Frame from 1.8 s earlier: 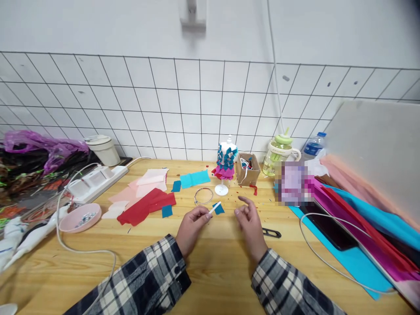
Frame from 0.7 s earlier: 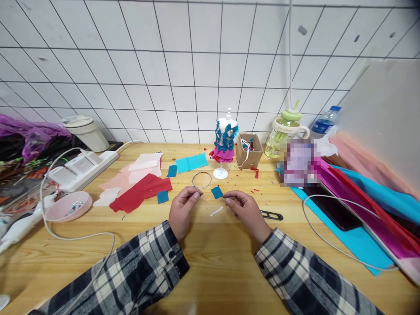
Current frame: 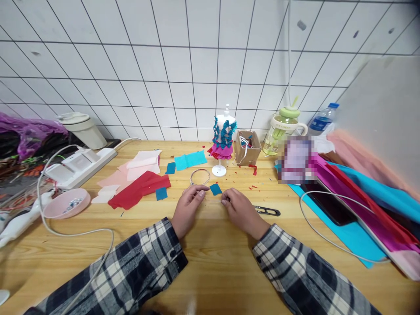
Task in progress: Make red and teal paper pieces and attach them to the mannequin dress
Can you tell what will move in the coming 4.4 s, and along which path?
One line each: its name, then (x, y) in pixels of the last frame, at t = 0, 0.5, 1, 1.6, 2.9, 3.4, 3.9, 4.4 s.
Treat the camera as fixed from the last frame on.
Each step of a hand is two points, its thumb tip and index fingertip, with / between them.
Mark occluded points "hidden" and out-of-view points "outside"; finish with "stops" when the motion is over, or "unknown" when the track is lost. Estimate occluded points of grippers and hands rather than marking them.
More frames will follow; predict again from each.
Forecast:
white tape strip: (218, 205) (220, 203) (224, 188) (219, 195) (217, 193) (215, 200) (217, 199) (216, 197)
left hand: (204, 192)/(209, 191) (215, 201)/(213, 205) (206, 195)/(221, 190) (217, 201)/(217, 199) (216, 201)/(220, 196) (216, 203)/(219, 198) (218, 204)/(219, 198) (217, 203)/(219, 194)
right hand: (224, 201)/(223, 203) (228, 197)/(227, 197) (226, 199)/(221, 195) (218, 201)/(214, 201) (222, 202)/(215, 195) (220, 203)/(214, 195) (220, 203)/(215, 194) (219, 203)/(215, 190)

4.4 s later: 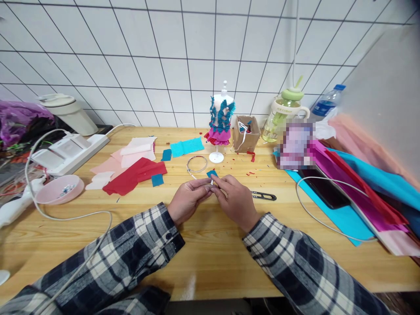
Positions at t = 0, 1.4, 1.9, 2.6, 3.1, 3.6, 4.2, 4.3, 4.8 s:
left hand: (213, 188)/(215, 179) (210, 186)/(217, 179) (212, 189)/(216, 180) (215, 190)/(216, 189) stops
right hand: (215, 188)/(211, 176) (221, 183)/(219, 182) (220, 184)/(218, 184) (216, 188)/(214, 189) stops

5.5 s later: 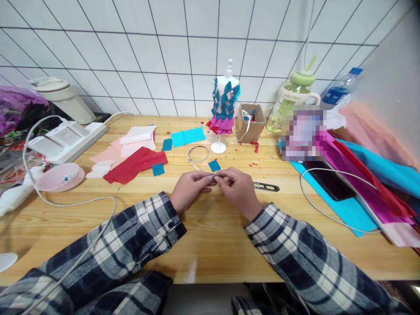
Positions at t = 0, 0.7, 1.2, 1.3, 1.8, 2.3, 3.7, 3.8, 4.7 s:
white tape strip: (214, 177) (212, 178) (223, 172) (224, 171) (236, 155) (253, 109) hidden hidden hidden
left hand: (216, 178)/(217, 177) (217, 179)/(218, 176) (214, 177)/(214, 177) (211, 175)/(212, 175) (209, 178)/(209, 176) (208, 178)/(208, 177) (205, 185)/(206, 183) (206, 183)/(206, 182) (217, 181)/(217, 179)
right hand: (217, 178)/(214, 177) (216, 180)/(213, 178) (224, 177)/(223, 177) (225, 175)/(225, 176) (239, 157)/(239, 157) (255, 108)/(254, 110) (207, 185)/(205, 184) (208, 184)/(206, 183) (221, 175)/(219, 177)

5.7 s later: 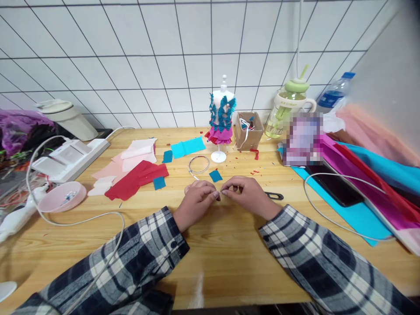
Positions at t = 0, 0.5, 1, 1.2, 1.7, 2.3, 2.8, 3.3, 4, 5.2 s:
small teal paper square: (215, 176) (215, 176) (215, 176) (215, 176) (218, 178) (221, 187) (222, 187) (222, 186) (221, 188) (222, 190)
left hand: (219, 193)/(219, 201) (220, 195)/(219, 198) (241, 199)/(236, 196) (245, 197)/(242, 192) (225, 182)/(226, 179) (218, 191)/(222, 192) (222, 193)/(222, 195) (222, 193)/(221, 195) (222, 193)/(222, 191) (222, 193)/(219, 193)
right hand: (225, 192)/(220, 190) (225, 191)/(224, 192) (246, 178)/(244, 178) (247, 178)/(245, 178) (253, 170)/(251, 170) (226, 194)/(225, 193) stops

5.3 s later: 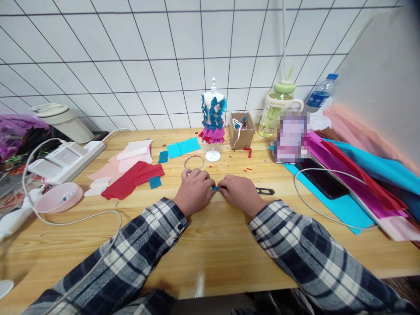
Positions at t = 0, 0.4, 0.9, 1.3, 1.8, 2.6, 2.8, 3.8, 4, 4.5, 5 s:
small teal paper square: (215, 188) (218, 188) (215, 190) (216, 190) (216, 188) (215, 178) (215, 179) (214, 174) stops
left hand: (216, 190)/(214, 188) (215, 189)/(215, 190) (217, 192)/(217, 186) (219, 194)/(217, 191) (215, 188)/(215, 189) (212, 180)/(212, 181) (212, 180)/(212, 181) (213, 177)/(212, 180) (212, 177)/(212, 180) (214, 180)/(213, 181) (211, 177)/(212, 176)
right hand: (221, 188)/(220, 190) (221, 188)/(219, 187) (220, 188)/(221, 190) (220, 188)/(221, 190) (219, 188)/(219, 190) (237, 177)/(236, 177) (237, 176)/(237, 177) (213, 177)/(214, 181) stops

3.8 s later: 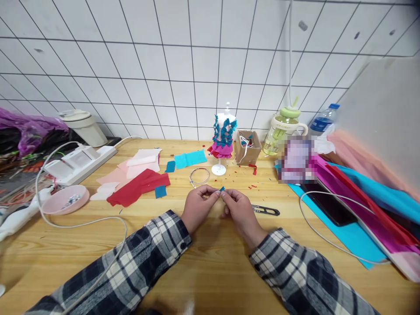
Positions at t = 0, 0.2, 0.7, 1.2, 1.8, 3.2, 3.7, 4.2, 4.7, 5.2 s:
small teal paper square: (222, 189) (220, 188) (223, 191) (220, 191) (224, 207) (219, 190) (221, 192) (224, 195) (224, 196) (221, 200)
left hand: (220, 192)/(219, 195) (220, 192)/(219, 194) (221, 195)/(220, 196) (219, 191)/(219, 191) (218, 202)/(224, 203) (219, 193)/(216, 197) (219, 194)/(217, 197) (221, 197)/(219, 201) (223, 199)/(222, 203) (222, 201)/(219, 209)
right hand: (221, 192)/(221, 196) (220, 193)/(221, 196) (221, 193)/(222, 196) (221, 195)/(221, 195) (224, 203)/(222, 204) (224, 200)/(221, 200) (225, 193)/(223, 199) (223, 198)/(224, 200) (223, 199)/(227, 199) (221, 204)/(221, 199)

